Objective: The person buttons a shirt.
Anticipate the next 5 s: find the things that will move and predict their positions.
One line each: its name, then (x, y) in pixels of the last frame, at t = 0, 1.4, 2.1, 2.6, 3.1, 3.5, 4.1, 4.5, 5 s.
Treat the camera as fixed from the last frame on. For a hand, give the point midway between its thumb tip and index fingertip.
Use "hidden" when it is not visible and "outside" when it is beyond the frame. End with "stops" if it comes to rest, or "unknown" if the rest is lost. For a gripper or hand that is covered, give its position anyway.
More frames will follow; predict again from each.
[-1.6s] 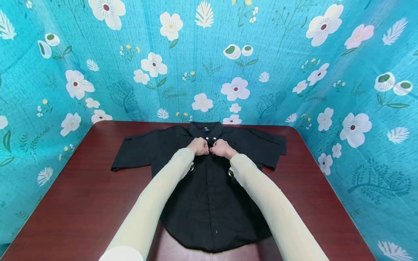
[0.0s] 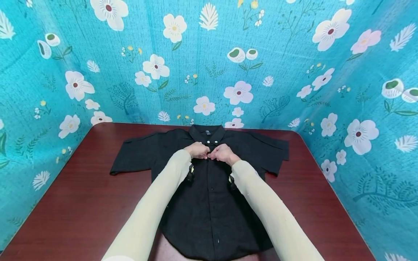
left hand: (212, 153) (213, 154) (211, 153) (210, 154) (210, 153) (210, 155) (210, 155) (208, 160) (211, 168)
right hand: (213, 157) (214, 158) (215, 158) (213, 157) (214, 155) (214, 156) (215, 156) (215, 157) (216, 166)

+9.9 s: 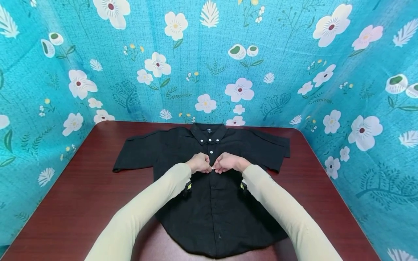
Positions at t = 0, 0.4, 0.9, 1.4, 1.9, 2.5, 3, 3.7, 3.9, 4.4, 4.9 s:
left hand: (212, 168) (214, 169) (211, 175) (210, 180) (212, 182) (217, 191) stops
right hand: (217, 169) (219, 170) (219, 174) (217, 185) (218, 187) (223, 189) stops

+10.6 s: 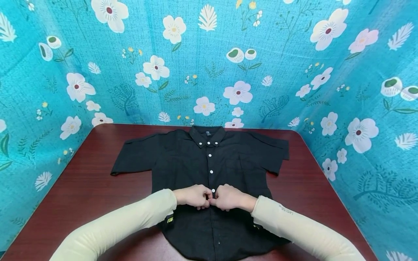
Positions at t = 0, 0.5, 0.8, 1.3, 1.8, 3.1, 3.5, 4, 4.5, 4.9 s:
left hand: (211, 206) (212, 208) (212, 214) (215, 213) (216, 214) (215, 213) (214, 213) (215, 214) (218, 210) (215, 210)
right hand: (218, 206) (220, 206) (221, 211) (221, 214) (222, 215) (222, 216) (220, 216) (222, 216) (219, 216) (219, 217)

